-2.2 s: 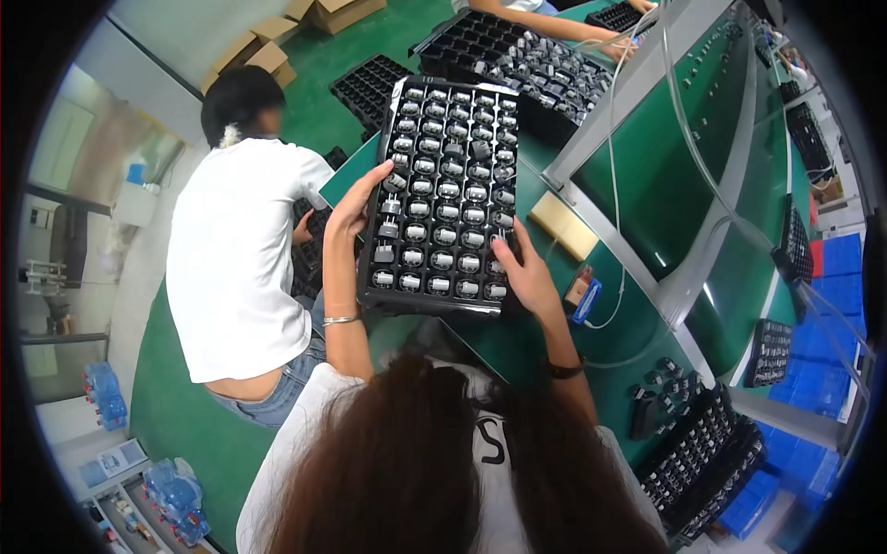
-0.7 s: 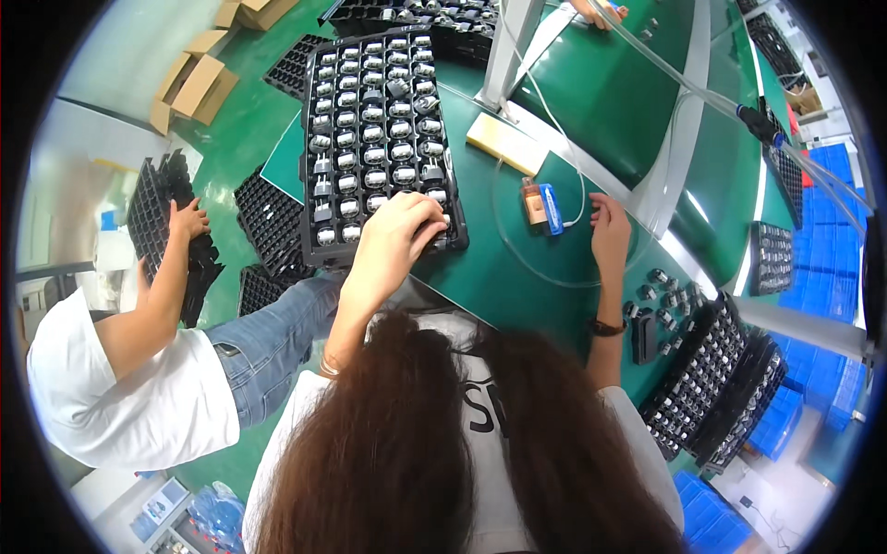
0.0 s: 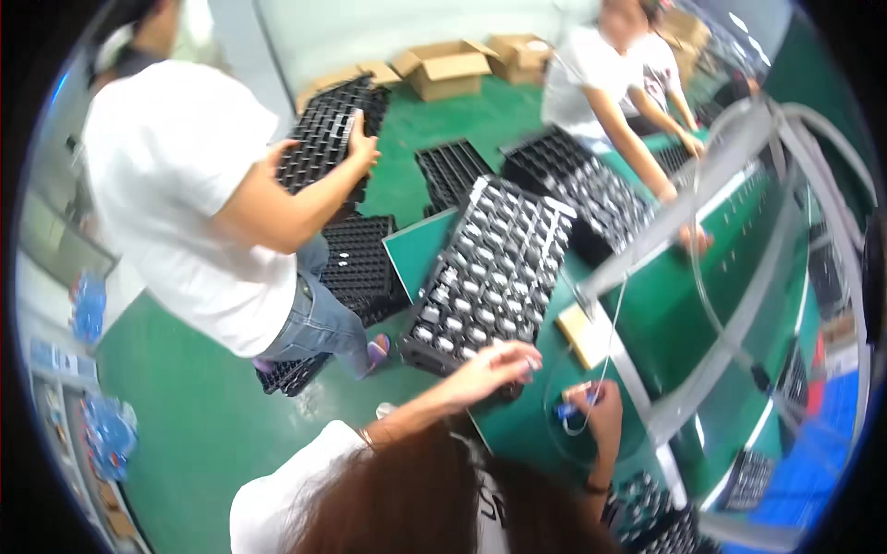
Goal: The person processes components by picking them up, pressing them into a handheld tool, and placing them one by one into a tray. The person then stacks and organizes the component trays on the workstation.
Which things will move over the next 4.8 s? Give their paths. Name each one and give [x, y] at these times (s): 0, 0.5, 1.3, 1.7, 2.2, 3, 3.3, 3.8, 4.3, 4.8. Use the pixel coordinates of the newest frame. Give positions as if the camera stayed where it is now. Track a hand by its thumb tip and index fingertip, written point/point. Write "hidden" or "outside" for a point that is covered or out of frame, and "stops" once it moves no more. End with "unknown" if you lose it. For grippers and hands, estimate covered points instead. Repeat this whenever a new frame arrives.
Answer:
blue and orange corded handheld tester: [577, 403] [603, 398] [637, 387] [628, 385] [619, 357] [599, 336] [603, 338] [659, 321] [686, 322] [604, 362]
small grey plug component: [531, 367] [544, 357] [591, 370] [587, 372] [597, 345] hidden hidden hidden hidden [678, 319]
small grey plug component: [493, 361] [493, 361] [493, 361] [493, 361] [492, 361] [491, 361] [505, 362] [545, 371] [568, 365] [567, 359]
left hand: [528, 364]/[538, 359] [538, 357]/[546, 346] [581, 372]/[591, 352] [579, 376]/[588, 358] [532, 349]/[539, 323] [483, 367]/[488, 357] [491, 364]/[491, 357] [530, 361]/[542, 359] [556, 362]/[565, 357] [558, 361]/[565, 349]
right hand: [574, 396]/[592, 389] [635, 384]/[622, 368] [628, 375]/[640, 355] [621, 377]/[633, 355] [613, 346]/[627, 334] [591, 360]/[621, 340] [596, 359]/[620, 341] [642, 309]/[651, 308] [678, 310]/[688, 312] [602, 347]/[594, 341]

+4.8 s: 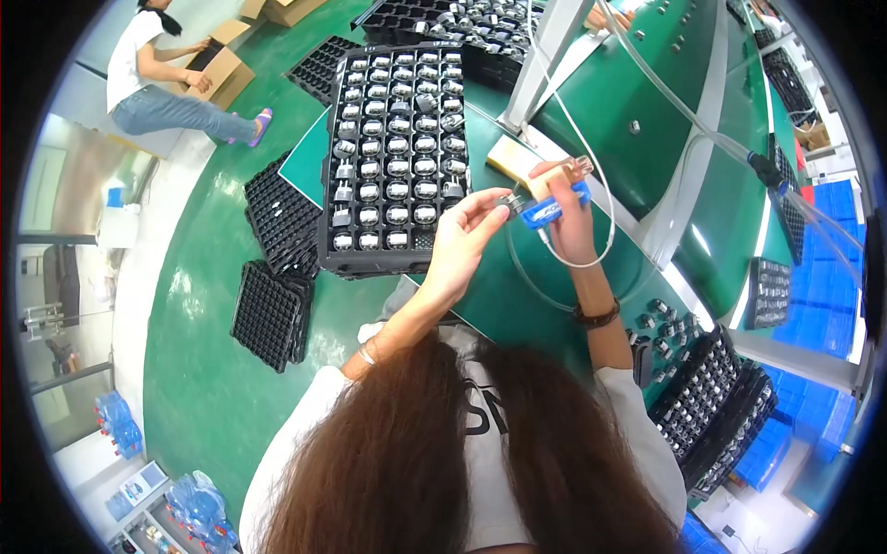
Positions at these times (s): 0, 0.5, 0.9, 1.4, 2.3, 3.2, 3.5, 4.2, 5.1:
blue and orange corded handheld tester: [556, 194] [546, 215] [555, 161] [545, 160] [642, 129] [542, 209] [558, 162] [543, 156] [544, 160]
small grey plug component: [511, 205] [509, 216] hidden hidden [644, 110] [656, 95] stops
small grey plug component: [398, 240] [398, 240] [398, 239] [395, 232] [494, 211] [503, 212] [535, 166] hidden hidden
left hand: [506, 209]/[512, 193] [508, 226]/[507, 198] [407, 243]/[405, 228] [390, 238]/[389, 234] [482, 211]/[486, 194] [505, 221]/[501, 193] [431, 215]/[428, 197] [459, 230]/[463, 217] [461, 216]/[458, 216]
right hand: [555, 178]/[542, 173] [532, 208]/[527, 194] [537, 158]/[547, 157] [534, 196]/[562, 164] [629, 123]/[642, 126] [535, 196]/[525, 188] [543, 155]/[551, 151] [550, 199]/[574, 172] [525, 162]/[543, 150]

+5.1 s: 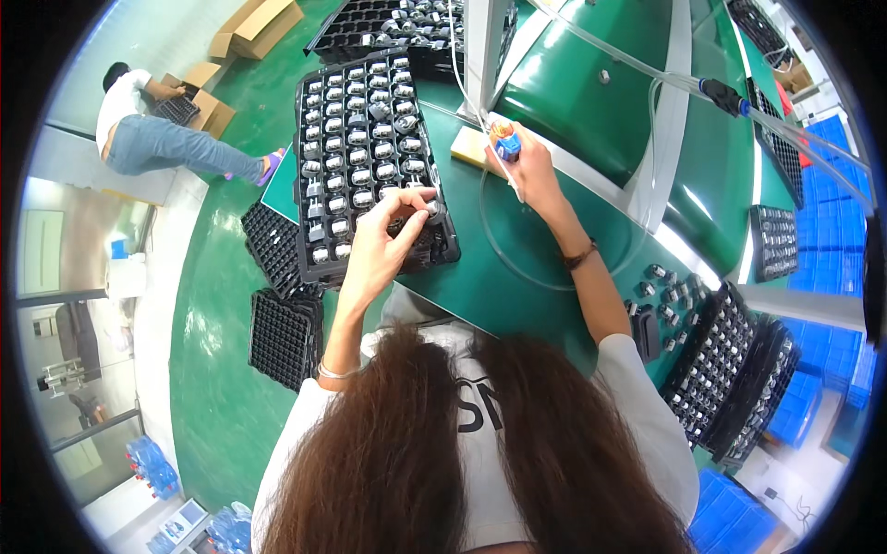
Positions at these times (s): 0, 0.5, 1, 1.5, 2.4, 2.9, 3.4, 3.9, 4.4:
blue and orange corded handheld tester: [506, 143] [507, 139] [605, 100] [613, 96] [520, 201] [515, 141] [507, 143] [535, 110] [604, 93]
small grey plug component: [431, 209] [449, 228] [470, 218] [484, 211] [474, 208] hidden hidden hidden [603, 74]
small grey plug component: [391, 216] [391, 216] [391, 216] [391, 216] [391, 216] [391, 216] [389, 215] [413, 207] [436, 197]
left hand: [425, 213]/[422, 213] [440, 215]/[457, 212] [457, 213]/[477, 206] [485, 211]/[493, 201] [482, 217]/[481, 197] [387, 221]/[381, 201] [386, 223]/[385, 215] [396, 202]/[419, 195] [424, 197]/[438, 186]
right hand: [487, 149]/[503, 133] [491, 143]/[506, 128] [591, 96]/[605, 96] [598, 90]/[614, 91] [510, 201]/[498, 186] [500, 145]/[510, 142] [513, 180]/[535, 147] [518, 111]/[531, 105] [589, 86]/[602, 88]

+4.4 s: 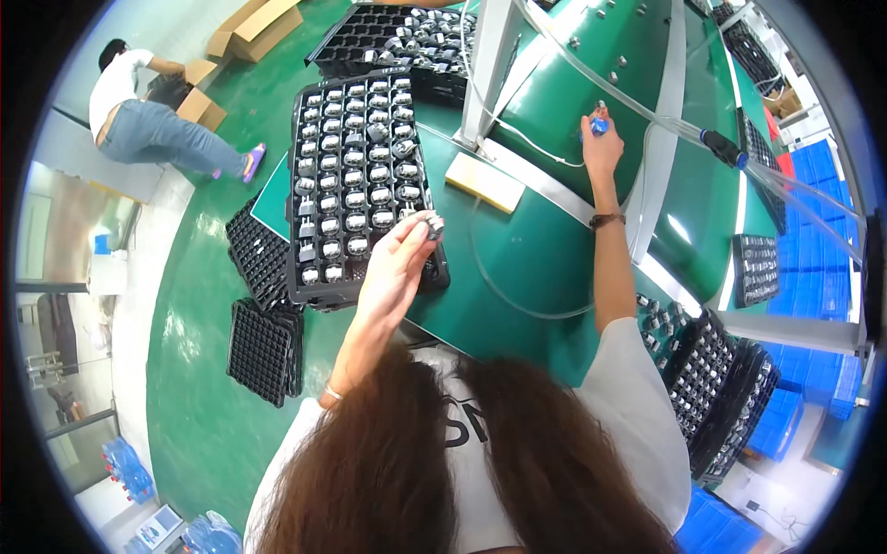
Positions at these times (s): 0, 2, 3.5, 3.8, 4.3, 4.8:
blue and orange corded handheld tester: [599, 125] [507, 167] [504, 169] [506, 168] [602, 118] [609, 121]
small grey plug component: [432, 226] hidden hidden hidden [604, 102] [602, 105]
small grey plug component: [334, 273] [335, 259] [432, 252] [431, 255] hidden hidden
left hand: [421, 225]/[435, 214] [324, 255]/[331, 254] [416, 248]/[438, 234] [416, 248]/[434, 233] [627, 436]/[683, 406] [536, 329]/[515, 276]
right hand: [585, 118]/[597, 120] [486, 186]/[510, 153] [479, 180]/[498, 165] [481, 192]/[504, 151] [581, 111]/[591, 110] [590, 114]/[604, 113]

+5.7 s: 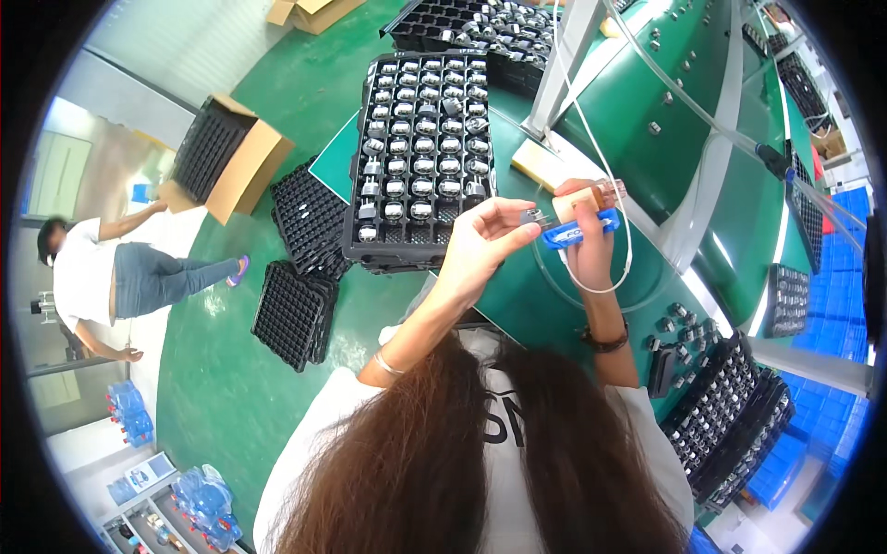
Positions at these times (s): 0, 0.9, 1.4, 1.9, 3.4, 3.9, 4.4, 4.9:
blue and orange corded handheld tester: [582, 216] [573, 163] [563, 162] [640, 135] [575, 179] [562, 165] [564, 159] [657, 138]
small grey plug component: [534, 219] hidden hidden hidden [654, 125] stops
small grey plug component: [367, 233] [366, 232] [355, 221] [518, 200] [548, 178] [600, 149] [635, 131] [660, 118]
small grey plug component: [421, 211] [421, 211] [421, 211] [421, 211] hidden [421, 208] [453, 201] [497, 191]
left hand: [537, 232]/[535, 207] [367, 241]/[369, 230] [341, 216]/[345, 221] [497, 196]/[514, 194] [483, 215]/[479, 185] [418, 219]/[416, 206] [435, 189]/[442, 190] [485, 191]/[496, 173]
right hand: [577, 204]/[566, 192] [552, 162]/[565, 161] [561, 195]/[589, 162] [625, 128]/[634, 127] [560, 171]/[563, 171] [555, 191]/[584, 162] [544, 161]/[561, 148] [644, 129]/[659, 130]

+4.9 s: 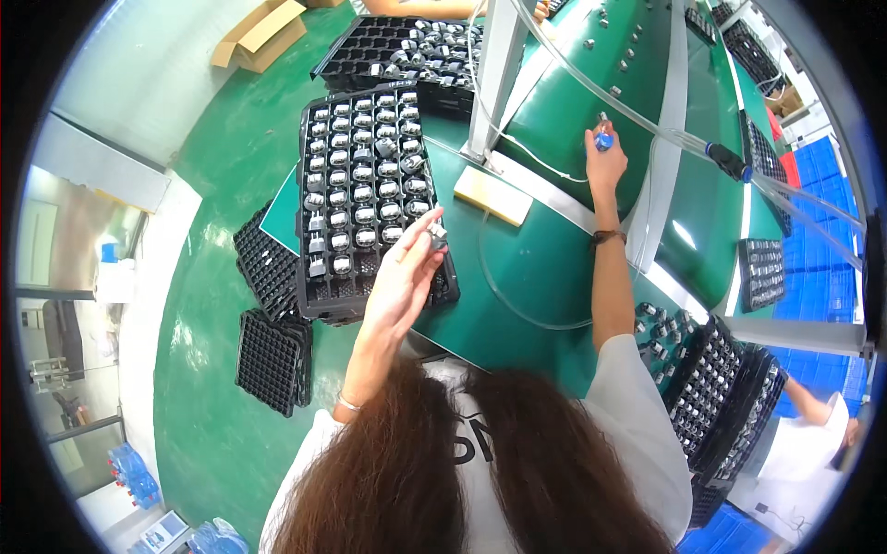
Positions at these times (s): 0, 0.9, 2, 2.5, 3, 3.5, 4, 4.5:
blue and orange corded handheld tester: [603, 138] [505, 233] [505, 186] [561, 149] [608, 137] [510, 229] [515, 209] [518, 181]
small grey plug component: [603, 119] [575, 139] stops
small grey plug component: [437, 235] [466, 244] hidden hidden [603, 118] [584, 143] stops
small grey plug component: [341, 265] [341, 265] [332, 256] [390, 251] [437, 243] [474, 235] [482, 212] hidden
left hand: [426, 234]/[437, 212] [469, 251]/[470, 230] [324, 265]/[324, 261] [373, 246]/[389, 232] [424, 242]/[438, 227] [465, 242]/[469, 222] [436, 252]/[415, 215] [320, 273]/[311, 255]
right hand: [589, 132]/[605, 129] [497, 224]/[484, 215] [495, 221]/[520, 184] [544, 144]/[556, 139] [592, 131]/[609, 130] [511, 207]/[493, 206] [504, 196]/[496, 195] [496, 190]/[515, 176]

